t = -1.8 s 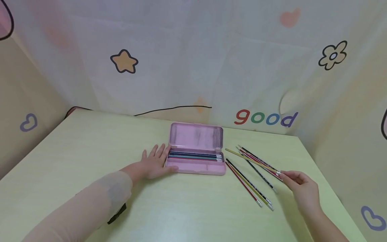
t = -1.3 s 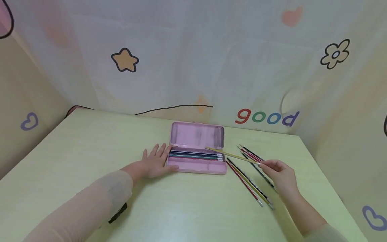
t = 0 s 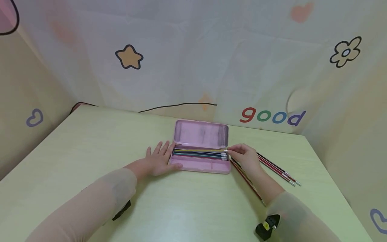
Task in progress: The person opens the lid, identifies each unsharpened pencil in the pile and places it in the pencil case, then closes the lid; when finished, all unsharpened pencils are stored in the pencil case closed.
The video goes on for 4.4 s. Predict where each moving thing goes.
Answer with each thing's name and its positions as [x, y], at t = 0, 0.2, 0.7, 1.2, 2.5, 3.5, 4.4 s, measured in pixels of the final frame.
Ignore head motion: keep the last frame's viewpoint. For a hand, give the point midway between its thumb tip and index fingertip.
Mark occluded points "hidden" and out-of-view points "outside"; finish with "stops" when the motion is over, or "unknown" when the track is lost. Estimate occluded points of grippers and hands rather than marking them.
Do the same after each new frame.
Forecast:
right hand: [227, 148] [226, 149] [225, 150] [228, 150] [273, 190] [270, 193] [274, 191]

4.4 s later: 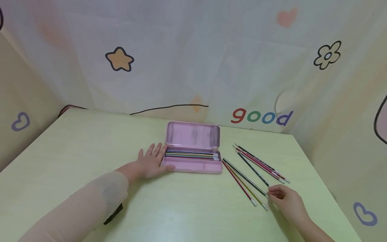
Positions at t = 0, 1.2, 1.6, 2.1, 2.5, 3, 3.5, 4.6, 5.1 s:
black unsharpened pencil: [246, 177] [254, 171] [242, 167] [234, 164] [228, 163] [218, 158] [209, 155] [192, 155] [191, 156]
right hand: [265, 189] [277, 177] [267, 171] [259, 167] [254, 164] [243, 157] [235, 152] [219, 150] [218, 152]

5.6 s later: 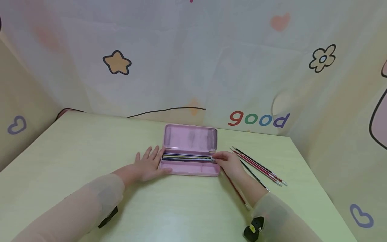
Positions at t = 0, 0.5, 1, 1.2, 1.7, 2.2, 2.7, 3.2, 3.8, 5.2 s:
pink pencil case with hinged lid: [190, 151] [190, 151] [190, 151] [190, 152] [190, 152] [190, 151] [191, 154] [191, 157] [192, 162] [192, 163]
right hand: [215, 155] [219, 154] [217, 162] [217, 164] [216, 164] [219, 160] [222, 160] [222, 160] [220, 160] [209, 175]

